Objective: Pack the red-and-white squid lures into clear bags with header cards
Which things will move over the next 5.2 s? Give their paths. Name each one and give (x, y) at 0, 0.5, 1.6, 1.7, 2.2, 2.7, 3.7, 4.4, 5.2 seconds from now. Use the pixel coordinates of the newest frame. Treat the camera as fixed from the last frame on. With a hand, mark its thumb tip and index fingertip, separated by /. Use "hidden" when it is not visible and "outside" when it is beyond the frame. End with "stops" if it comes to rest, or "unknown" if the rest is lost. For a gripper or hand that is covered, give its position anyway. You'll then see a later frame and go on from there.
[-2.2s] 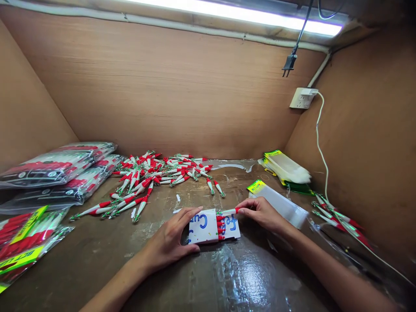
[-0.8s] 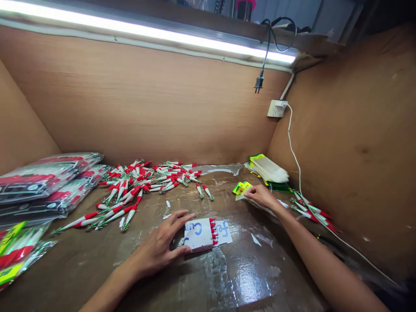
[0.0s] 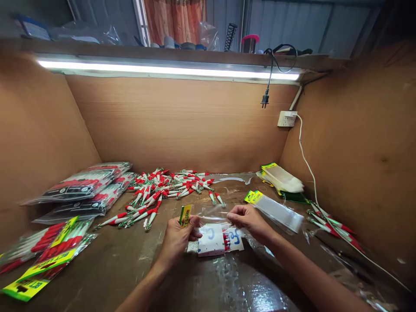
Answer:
white cardboard sleeve with blue lettering: (217, 239) (217, 239) (213, 236) (215, 247) (228, 239) (233, 250) (233, 256) (231, 255) (232, 262)
clear bag with yellow header card: (205, 218) (209, 221) (182, 228) (183, 230) (181, 234) (185, 243) (183, 244) (180, 254) (182, 251)
bunch of five red-and-white squid lures: (226, 239) (226, 239) (212, 233) (210, 240) (222, 235) (224, 248) (226, 256) (223, 255) (223, 264)
left hand: (199, 215)/(199, 220) (199, 224)/(200, 219) (176, 239)/(185, 211) (176, 239)/(186, 211) (182, 250)/(192, 217) (197, 276)/(203, 228) (204, 279)/(210, 236) (202, 271)/(208, 258) (203, 283)/(211, 271)
right hand: (229, 213)/(230, 218) (223, 221)/(219, 223) (223, 285)/(201, 267) (228, 281)/(217, 251) (247, 256)/(236, 223) (252, 267)/(237, 231) (255, 271)/(236, 234) (255, 274)/(235, 235) (256, 279)/(237, 236)

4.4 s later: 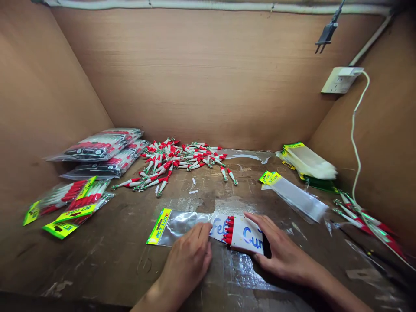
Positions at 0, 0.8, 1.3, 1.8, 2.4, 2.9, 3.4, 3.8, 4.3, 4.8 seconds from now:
white cardboard sleeve with blue lettering: (239, 233) (240, 239) (238, 239) (237, 243) (233, 241) (241, 228) (197, 166) (200, 175) (230, 176) (258, 182)
clear bag with yellow header card: (185, 228) (190, 225) (187, 233) (194, 229) (197, 232) (205, 219) (204, 188) (209, 213) (226, 246) (222, 232)
bunch of five red-and-white squid lures: (229, 231) (229, 237) (228, 237) (225, 233) (220, 239) (217, 232) (213, 223) (210, 214) (225, 236) (219, 223)
left hand: (208, 242)/(214, 232) (208, 253)/(217, 244) (211, 253)/(220, 243) (218, 252)/(228, 241) (227, 270)/(227, 221) (248, 257)/(245, 214) (179, 159)/(201, 150) (178, 159)/(216, 161) (208, 180)/(239, 190) (205, 177)/(228, 175)
right hand: (263, 255)/(246, 215) (263, 259)/(248, 216) (261, 261)/(247, 218) (256, 266)/(243, 222) (254, 268)/(235, 226) (253, 250)/(254, 202) (269, 220)/(278, 188) (265, 217)/(266, 189) (246, 172)/(243, 170) (234, 212)/(230, 211)

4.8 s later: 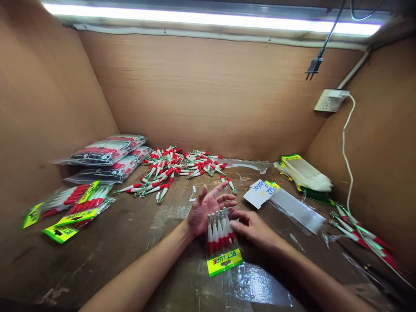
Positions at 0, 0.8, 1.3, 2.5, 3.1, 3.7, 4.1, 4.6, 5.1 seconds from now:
clear bag with yellow header card: (222, 240) (234, 219) (238, 229) (232, 247) (233, 249) (233, 234) (231, 237) (233, 244) (225, 248)
bunch of five red-and-white squid lures: (220, 231) (235, 211) (240, 221) (231, 241) (232, 241) (233, 228) (230, 230) (232, 236) (224, 240)
left hand: (208, 184)/(229, 183) (237, 215)/(235, 210) (243, 225)/(239, 221) (234, 208)/(237, 212) (234, 208)/(235, 203) (235, 202)/(236, 197) (231, 207)/(232, 207) (225, 213)/(227, 214) (221, 219)/(222, 217)
right hand: (234, 220)/(230, 219) (242, 206)/(239, 206) (247, 202)/(247, 208) (230, 205)/(226, 207) (269, 187)/(267, 188) (323, 245)/(308, 233) (238, 206)/(239, 212) (240, 212)/(236, 214) (237, 220)/(234, 221)

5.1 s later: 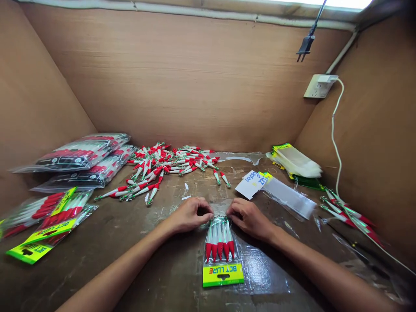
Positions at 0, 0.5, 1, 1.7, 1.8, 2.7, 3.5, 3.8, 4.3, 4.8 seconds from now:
white cardboard sleeve with blue lettering: (251, 184) (251, 184) (251, 184) (251, 184) (251, 184) (251, 184) (248, 186) (246, 183) (212, 197) (193, 208)
clear bag with yellow header card: (221, 248) (218, 250) (219, 252) (219, 253) (221, 253) (215, 239) (28, 219) (51, 210) stops
bunch of five red-and-white squid lures: (220, 239) (218, 242) (219, 244) (219, 245) (220, 244) (216, 231) (40, 212) (59, 206) stops
left hand: (216, 217)/(216, 215) (219, 229)/(223, 217) (217, 228)/(221, 223) (215, 258)/(219, 235) (212, 268)/(217, 237) (212, 204)/(209, 210) (80, 208)/(72, 190) (147, 201)/(143, 179) (215, 226)/(199, 185) (185, 230)/(188, 186)
right hand: (232, 215)/(229, 217) (231, 219)/(226, 220) (235, 228)/(226, 226) (236, 240)/(227, 233) (238, 242)/(227, 233) (234, 212)/(233, 218) (246, 199)/(250, 181) (251, 194)/(245, 186) (225, 193)/(223, 196) (228, 178)/(224, 180)

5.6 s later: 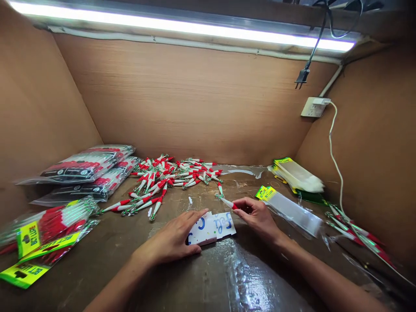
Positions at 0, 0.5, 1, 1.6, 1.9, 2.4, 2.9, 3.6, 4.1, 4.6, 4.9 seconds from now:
white cardboard sleeve with blue lettering: (211, 228) (209, 227) (208, 227) (201, 220) stops
red-and-white squid lure: (228, 204) (229, 214) (226, 215) (214, 219) (213, 221) (214, 222) (210, 222) (219, 235) stops
left hand: (198, 249)/(208, 211) (198, 249)/(205, 208) (198, 250)/(205, 208) (213, 220)/(220, 215) (209, 221)/(217, 215) (209, 221)/(218, 214) (212, 223)/(219, 221) (224, 235)/(225, 248) (221, 233)/(225, 251) (221, 233)/(224, 250) (221, 233)/(230, 246)
right hand: (235, 209)/(233, 207) (241, 213)/(234, 210) (240, 216)/(233, 215) (226, 229)/(224, 229) (225, 231)/(223, 231) (226, 231)/(224, 232) (217, 237)/(216, 236) (222, 224)/(222, 232) stops

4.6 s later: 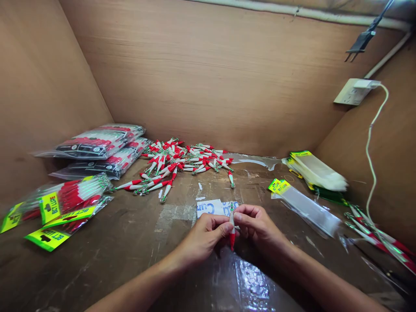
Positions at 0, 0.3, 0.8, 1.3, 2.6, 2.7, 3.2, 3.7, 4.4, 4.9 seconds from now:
white cardboard sleeve with blue lettering: (215, 209) (215, 209) (215, 209) (215, 209) (215, 209) (215, 209) (215, 209) (214, 214) (216, 215) (217, 218)
red-and-white squid lure: (232, 225) (232, 225) (233, 227) (233, 228) (231, 226) (227, 218) (225, 212) (242, 191) (229, 217) hidden
left hand: (235, 223)/(236, 239) (236, 223)/(243, 236) (234, 225)/(243, 231) (237, 227)/(239, 240) (233, 222)/(241, 224) (228, 216)/(236, 212) (229, 215)/(231, 212) (228, 224)/(222, 197) (209, 230)/(218, 198) (218, 239)/(223, 200)
right hand: (235, 215)/(234, 219) (236, 217)/(233, 219) (238, 217)/(233, 218) (235, 219)/(234, 222) (240, 211)/(232, 204) (239, 212)/(235, 205) (228, 224)/(227, 214) (246, 200)/(242, 199) (235, 220)/(233, 220) (234, 223)/(228, 225)

